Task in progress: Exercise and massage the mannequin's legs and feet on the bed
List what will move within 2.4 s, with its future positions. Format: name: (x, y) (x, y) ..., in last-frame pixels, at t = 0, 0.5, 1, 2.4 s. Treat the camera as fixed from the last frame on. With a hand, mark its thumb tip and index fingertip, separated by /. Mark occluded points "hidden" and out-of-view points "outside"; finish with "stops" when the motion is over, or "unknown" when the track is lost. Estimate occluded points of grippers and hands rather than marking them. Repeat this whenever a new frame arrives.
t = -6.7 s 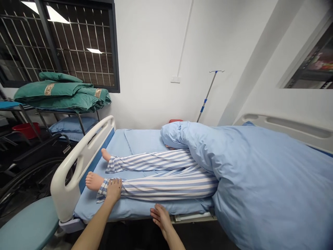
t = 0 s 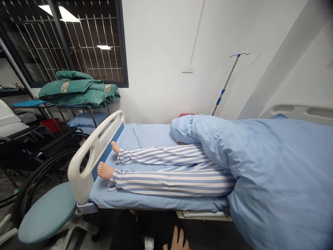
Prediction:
left hand: (171, 238)/(182, 227) (126, 199)/(128, 203) (119, 191)/(120, 189) (115, 172)/(119, 171)

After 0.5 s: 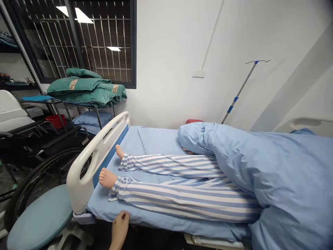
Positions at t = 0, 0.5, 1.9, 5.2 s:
mannequin foot: (120, 152) (120, 152) (119, 151) (120, 159)
left hand: (128, 214)/(130, 219) (120, 202)/(122, 199) (118, 181)/(122, 180) (119, 150)/(119, 152)

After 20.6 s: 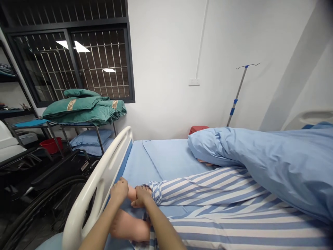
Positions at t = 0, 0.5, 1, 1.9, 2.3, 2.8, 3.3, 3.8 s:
left hand: (122, 181)/(121, 180) (126, 181)/(125, 184) (127, 180)/(128, 179) (124, 180)/(124, 183) (126, 182)/(126, 184) (129, 179)/(128, 179) unknown

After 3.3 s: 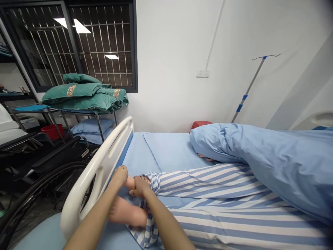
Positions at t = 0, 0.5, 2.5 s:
mannequin foot: (122, 211) (122, 211) (121, 219)

